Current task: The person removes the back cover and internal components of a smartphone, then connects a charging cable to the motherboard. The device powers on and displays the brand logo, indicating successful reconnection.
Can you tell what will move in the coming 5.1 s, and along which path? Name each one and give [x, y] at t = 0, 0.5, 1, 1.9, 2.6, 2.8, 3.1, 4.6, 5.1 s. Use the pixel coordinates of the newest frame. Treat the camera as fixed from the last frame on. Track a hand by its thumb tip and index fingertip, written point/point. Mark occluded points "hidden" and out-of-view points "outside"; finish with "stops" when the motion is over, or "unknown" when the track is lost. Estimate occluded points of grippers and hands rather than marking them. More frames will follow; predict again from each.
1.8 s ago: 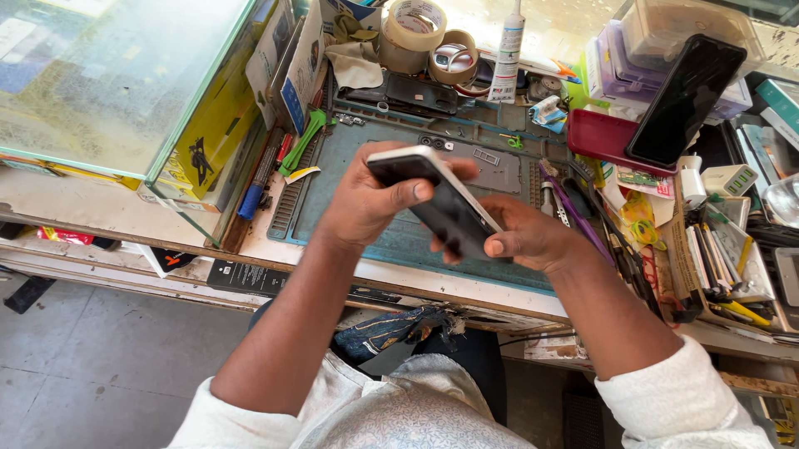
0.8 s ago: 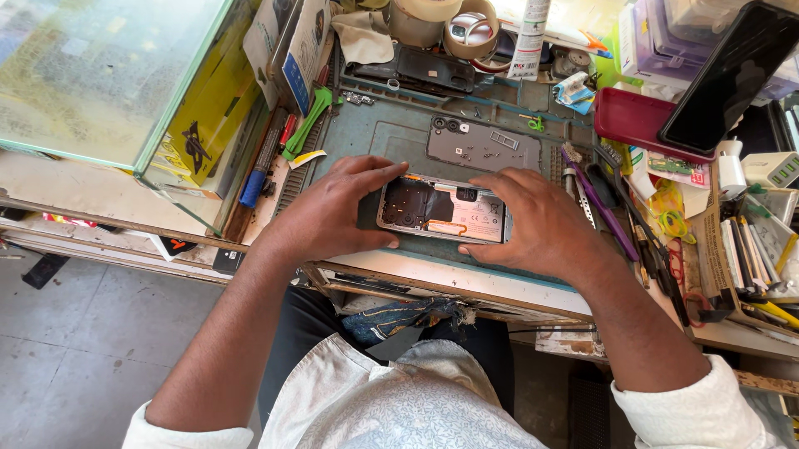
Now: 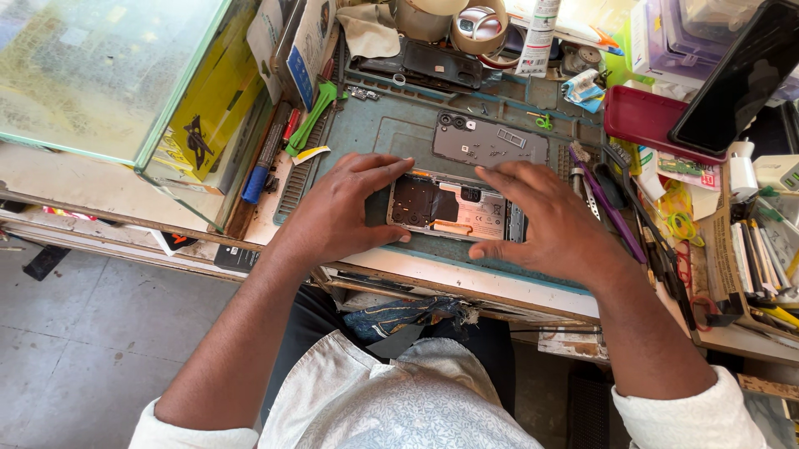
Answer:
black motherboard cover: [422, 202] [420, 204] [420, 204] [412, 201] [417, 202] [417, 202] [419, 204] [488, 113] [474, 105]
right hand: [473, 257]/[482, 171] [471, 206]/[465, 176] [473, 201]/[475, 188] [447, 200]/[454, 189] [448, 196]/[449, 188] [449, 197]/[451, 188] [453, 192]/[452, 185] [532, 122]/[539, 116] [502, 115]/[508, 107]

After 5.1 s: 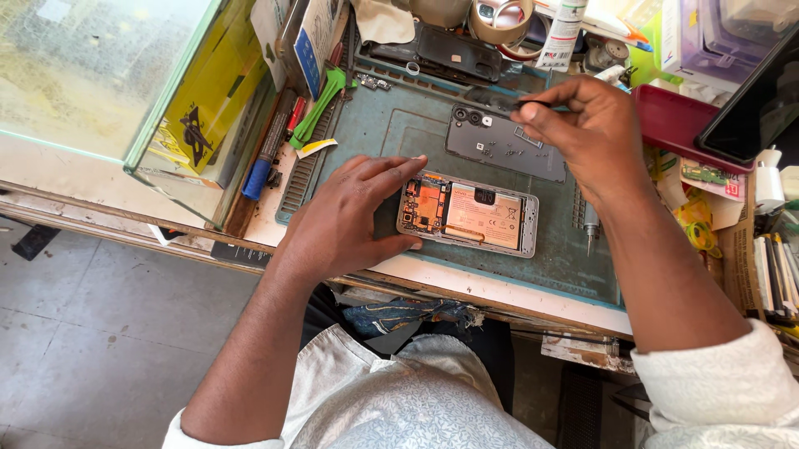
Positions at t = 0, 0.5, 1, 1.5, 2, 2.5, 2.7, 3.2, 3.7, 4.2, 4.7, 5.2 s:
opened smartphone body: [468, 215] [467, 214] [468, 214] [449, 210] [431, 211] [424, 212] [424, 213] [463, 218] [465, 208] stops
black motherboard cover: [497, 97] [461, 126] [470, 122] stops
silver phone midframe: [469, 215] [469, 214] [471, 213] [454, 211] [429, 214] [423, 213] [423, 215] [466, 219] [474, 133] [475, 74] [470, 87] [473, 100]
left hand: [413, 246]/[421, 153] [412, 248]/[419, 154] [414, 250]/[422, 152] [413, 249]/[421, 152] [411, 249]/[417, 155] [412, 250]/[415, 159] [413, 250]/[413, 158] [418, 250]/[417, 157] [407, 202]/[387, 106] [416, 120]/[393, 27] [413, 132]/[399, 41] [416, 143]/[413, 39]
right hand: [527, 110]/[534, 101] [490, 127]/[493, 118] [543, 121]/[514, 111] [448, 212]/[450, 208] [431, 228]/[444, 224] [425, 230]/[434, 220] [425, 228]/[435, 220] [461, 179]/[460, 181] [603, 67]/[573, 91] [588, 60]/[564, 61] [539, 94]/[544, 72] [556, 104]/[545, 83]

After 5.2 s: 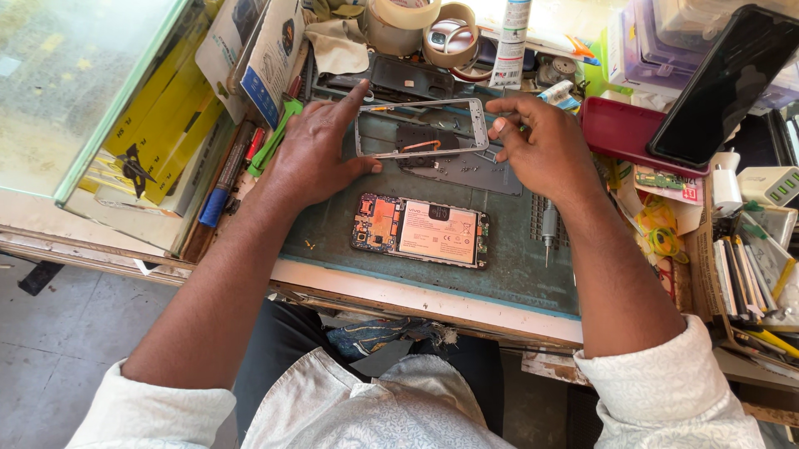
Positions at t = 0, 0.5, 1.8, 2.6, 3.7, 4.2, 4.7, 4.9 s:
left hand: [376, 170]/[362, 77] [377, 167]/[364, 86] [368, 185]/[371, 159] [391, 274]/[363, 175] [384, 271]/[361, 193] stops
right hand: [503, 127]/[493, 108] [500, 128]/[491, 111] [549, 111]/[543, 109] [448, 227]/[445, 201] [399, 220]/[410, 206] [398, 214]/[409, 201] [405, 208]/[409, 201] [405, 212]/[410, 205]

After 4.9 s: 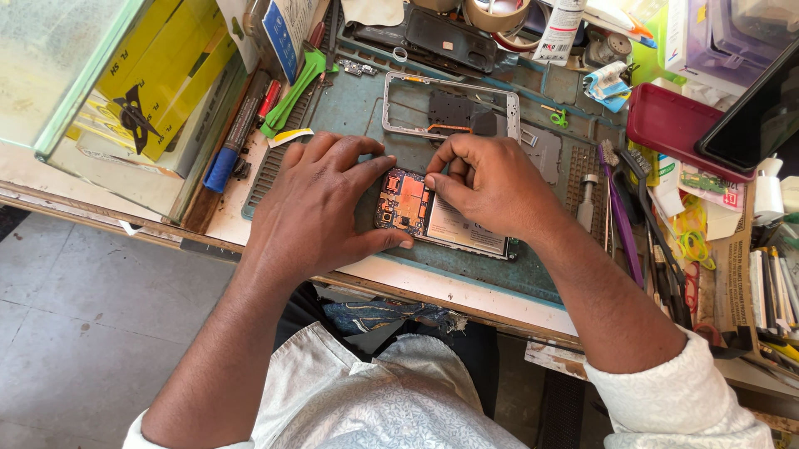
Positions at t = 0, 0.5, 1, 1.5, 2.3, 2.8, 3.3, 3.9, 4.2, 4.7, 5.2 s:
opened smartphone body: [444, 215] [441, 213] [443, 214] [441, 214] [442, 180] [444, 174] [444, 171] [449, 179] stops
left hand: [405, 250]/[388, 160] [407, 249]/[388, 158] [407, 252]/[385, 158] [408, 255]/[380, 167] [436, 223]/[381, 81] [447, 204]/[381, 73] [436, 184]/[380, 78] [441, 200]/[393, 85] [438, 194]/[390, 88] [446, 201]/[386, 83] [448, 208]/[387, 84]
right hand: [431, 184]/[437, 177] [430, 188]/[446, 175] [441, 177]/[445, 168] [444, 271]/[429, 172] [450, 223]/[445, 160] [464, 224]/[446, 156] [474, 194]/[446, 157] [472, 199]/[449, 159] [473, 205]/[445, 167] [479, 212]/[444, 170] [473, 218]/[445, 172]

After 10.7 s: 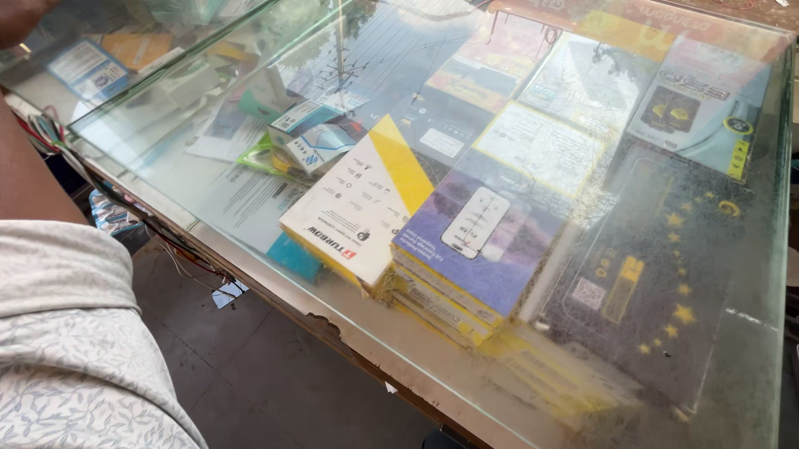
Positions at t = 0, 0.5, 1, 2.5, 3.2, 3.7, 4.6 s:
blue power supply box with cables: hidden outside [162, 2] [544, 154] [695, 310] hidden hidden
left hand: [103, 21]/[52, 10] [126, 23]/outside [189, 55]/outside [654, 190]/[531, 96] outside outside outside

